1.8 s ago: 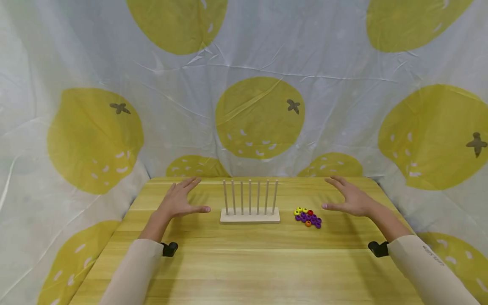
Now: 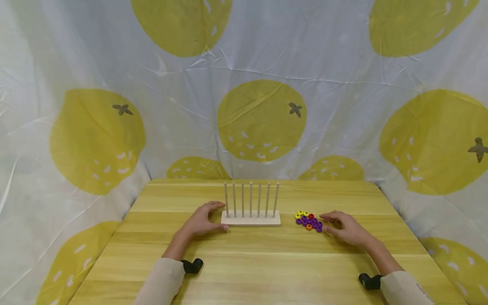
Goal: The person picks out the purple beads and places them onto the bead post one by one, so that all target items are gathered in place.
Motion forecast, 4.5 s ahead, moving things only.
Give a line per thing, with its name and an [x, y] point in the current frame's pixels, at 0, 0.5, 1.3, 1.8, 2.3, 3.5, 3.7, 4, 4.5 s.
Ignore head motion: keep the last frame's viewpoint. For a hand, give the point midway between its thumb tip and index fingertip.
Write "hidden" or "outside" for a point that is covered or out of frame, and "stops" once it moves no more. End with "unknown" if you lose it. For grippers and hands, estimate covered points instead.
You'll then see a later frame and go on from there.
purple bead: [319, 225] [319, 225] [318, 224] [318, 217] [314, 206] [274, 179] [267, 177] [259, 172] [239, 171]
right hand: [318, 223] [316, 225] [315, 225] [315, 219] [310, 209] [269, 182] [263, 180] [254, 175] [233, 174]

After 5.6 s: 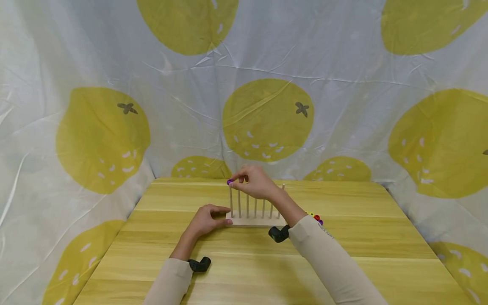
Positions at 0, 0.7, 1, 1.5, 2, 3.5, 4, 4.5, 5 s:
purple bead: [230, 181] [232, 216] stops
right hand: [224, 185] [226, 184] [233, 183] [255, 181] [282, 182] [320, 217] [321, 224] [319, 235] [319, 234]

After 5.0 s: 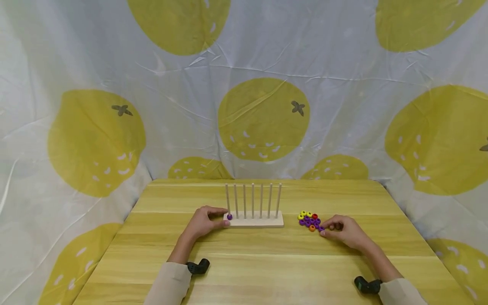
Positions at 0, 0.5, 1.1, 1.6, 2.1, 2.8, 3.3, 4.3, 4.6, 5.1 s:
purple bead: [321, 229] [322, 223] [311, 201] [298, 186] [284, 179] [259, 176] [238, 176] [226, 181] [226, 183] [230, 214]
right hand: [317, 232] [319, 226] [307, 204] [293, 188] [279, 182] [253, 179] [233, 180] [220, 185] stops

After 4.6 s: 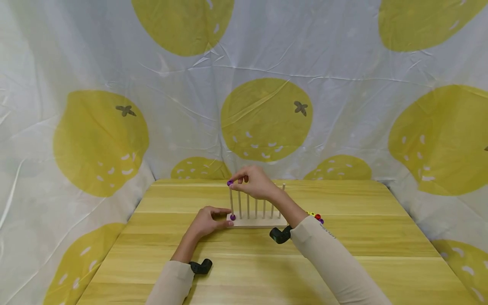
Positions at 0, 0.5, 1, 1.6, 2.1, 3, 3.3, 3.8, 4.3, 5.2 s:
purple bead: [230, 183] [233, 214] stops
right hand: [224, 187] [226, 185] [237, 182] [266, 179] [287, 184] [314, 201] [318, 208] [322, 218] [320, 220] [316, 222]

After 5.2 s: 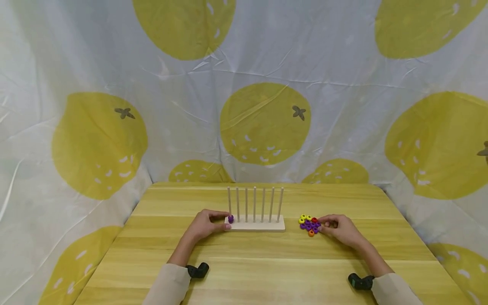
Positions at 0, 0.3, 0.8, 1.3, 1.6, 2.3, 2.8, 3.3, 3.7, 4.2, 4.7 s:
purple bead: [318, 225] [318, 225] [319, 224] [321, 219] [320, 216] [315, 203] [308, 196] [301, 188] [292, 182] [279, 177] [263, 177]
right hand: [314, 225] [315, 226] [316, 225] [317, 221] [316, 219] [311, 206] [303, 199] [296, 192] [288, 186] [274, 180] [258, 180]

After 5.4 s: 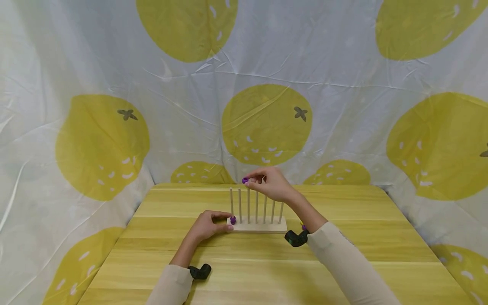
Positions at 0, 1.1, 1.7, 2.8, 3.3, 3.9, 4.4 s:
purple bead: [246, 180] [231, 184] [232, 185] [232, 215] stops
right hand: [239, 183] [225, 188] [225, 190] [230, 187] [246, 186] [274, 183] [293, 191]

